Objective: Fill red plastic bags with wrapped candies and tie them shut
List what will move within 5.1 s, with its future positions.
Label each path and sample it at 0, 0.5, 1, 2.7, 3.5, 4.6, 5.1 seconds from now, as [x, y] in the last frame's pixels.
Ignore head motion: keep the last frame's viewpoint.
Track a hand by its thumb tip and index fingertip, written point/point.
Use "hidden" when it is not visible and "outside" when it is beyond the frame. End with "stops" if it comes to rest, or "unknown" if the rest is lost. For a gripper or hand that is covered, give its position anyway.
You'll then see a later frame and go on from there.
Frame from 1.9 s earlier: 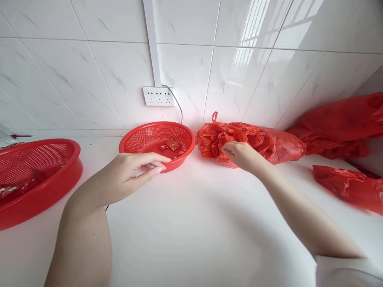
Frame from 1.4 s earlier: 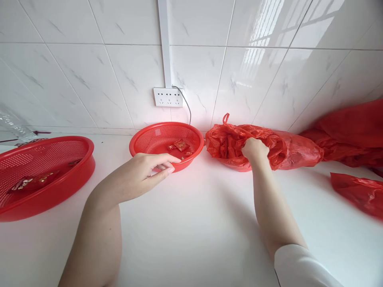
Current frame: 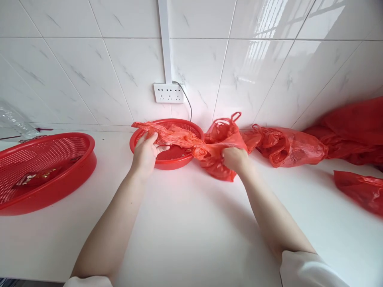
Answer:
thin red plastic bag: [175, 137] [176, 136] [166, 133] [185, 188] [177, 192] [181, 199] [181, 199]
stuffed red plastic bag with loop handle: [223, 150] [224, 149] [236, 141] [240, 143] stops
left hand: [161, 132]/[161, 133] [174, 142]/[171, 140] [141, 122]/[143, 136] [175, 189]/[174, 192] [168, 199]/[165, 185] [158, 158]/[168, 172] [168, 173]/[174, 173]
right hand: [227, 161]/[226, 160] [208, 160]/[206, 143] [237, 139]/[230, 132] [214, 184]/[212, 188] [200, 203]/[196, 204] [190, 190]/[181, 183] [192, 164]/[187, 161]

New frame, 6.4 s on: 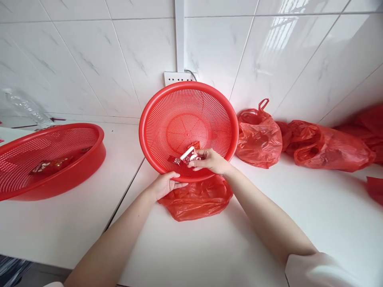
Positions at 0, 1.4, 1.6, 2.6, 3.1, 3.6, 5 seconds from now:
red candy packet with white ends: [191, 156] [190, 191] stops
small orange-red candy: hidden hidden [196, 160] [194, 167] [196, 183] [209, 191] [209, 191]
dark red candy packet with white lettering: [175, 160] [175, 160] [175, 160] [175, 160] [175, 160] [175, 160] [187, 154]
left hand: [181, 174]/[187, 168] [179, 173]/[183, 170] [179, 174]/[181, 173] [178, 174]/[182, 171] [179, 174]/[185, 170] [182, 176]/[184, 173] [182, 176]/[183, 174]
right hand: [191, 165]/[188, 160] [195, 165]/[194, 166] [196, 163]/[193, 164] [197, 168]/[191, 166] [200, 182]/[199, 182] [190, 168]/[183, 156] [194, 151]/[192, 152]

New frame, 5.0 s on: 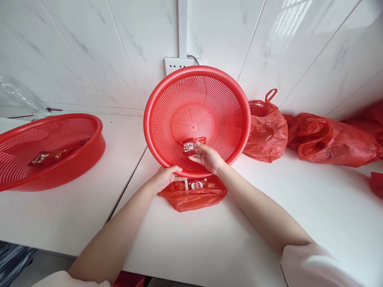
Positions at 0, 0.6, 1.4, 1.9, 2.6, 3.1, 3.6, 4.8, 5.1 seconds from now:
small red colander: [197, 122] [198, 121] [197, 122] [198, 122] [197, 122] [194, 123] hidden [183, 129] [185, 132]
dark red candy packet with white lettering: [189, 147] [193, 154] [208, 187] stops
red and gold candy packet: hidden hidden [189, 152] [191, 156] [191, 151] [158, 186] stops
large orange-red snack packet: [200, 142] [200, 142] [200, 142] [200, 142] [200, 142] [200, 142] [191, 162] [199, 134] [203, 143]
right hand: [196, 144]/[194, 145] [191, 154]/[190, 150] [192, 162]/[187, 149] [195, 152]/[192, 151] [195, 150]/[195, 143] [190, 166]/[189, 164] [192, 181]/[184, 157] [206, 136]/[199, 132] [207, 133]/[207, 138]

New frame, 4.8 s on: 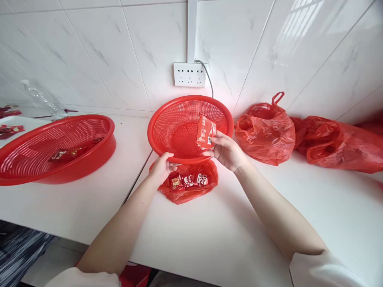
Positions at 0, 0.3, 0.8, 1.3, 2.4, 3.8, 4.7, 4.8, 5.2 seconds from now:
thin red plastic bag: [187, 183] [187, 183] [187, 183] [187, 183] [187, 183] [172, 185] [181, 169] [188, 159] [215, 155]
small red colander: [190, 129] [192, 133] [179, 127] stops
large orange-red snack packet: [206, 133] [209, 142] [203, 145] hidden hidden hidden hidden hidden hidden
left hand: [175, 155]/[175, 155] [171, 150]/[169, 152] [162, 147]/[160, 147] [138, 148]/[128, 142] unknown
right hand: [212, 136]/[205, 133] [213, 133]/[212, 138] [212, 137]/[207, 138] [188, 171]/[184, 165] [197, 156]/[189, 149] [160, 171]/[158, 173] [225, 131]/[223, 128] [266, 100]/[258, 96] [283, 109]/[284, 91]

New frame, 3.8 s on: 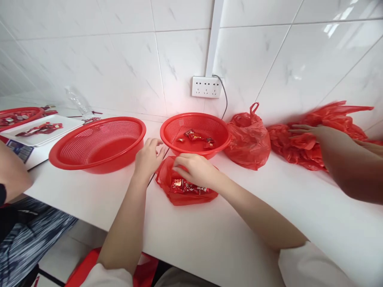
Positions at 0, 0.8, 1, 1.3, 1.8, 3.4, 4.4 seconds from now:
thin red plastic bag: [187, 183] [199, 169] [207, 159] [231, 157] [221, 160] [227, 170] [229, 171]
left hand: [166, 150]/[164, 145] [168, 153]/[164, 146] [168, 133]/[165, 118] [190, 121]/[185, 104] [194, 154]/[193, 134] unknown
right hand: [179, 169]/[176, 171] [241, 138]/[238, 135] [282, 113]/[274, 109] [297, 122]/[299, 106] [316, 142]/[373, 142] [237, 153]/[220, 145] [237, 137]/[221, 143]

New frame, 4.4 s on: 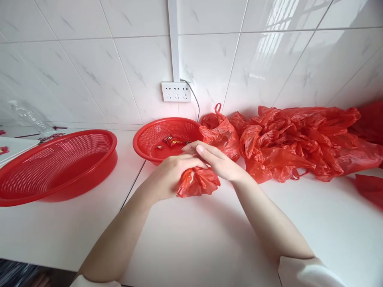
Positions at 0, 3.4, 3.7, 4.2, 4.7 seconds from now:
thin red plastic bag: [197, 180] [201, 170] [207, 168] [211, 179] [200, 177]
right hand: [199, 146]/[187, 153] [212, 163]/[215, 129] [222, 164]/[213, 149] [224, 173]/[221, 178] [233, 169]/[228, 171]

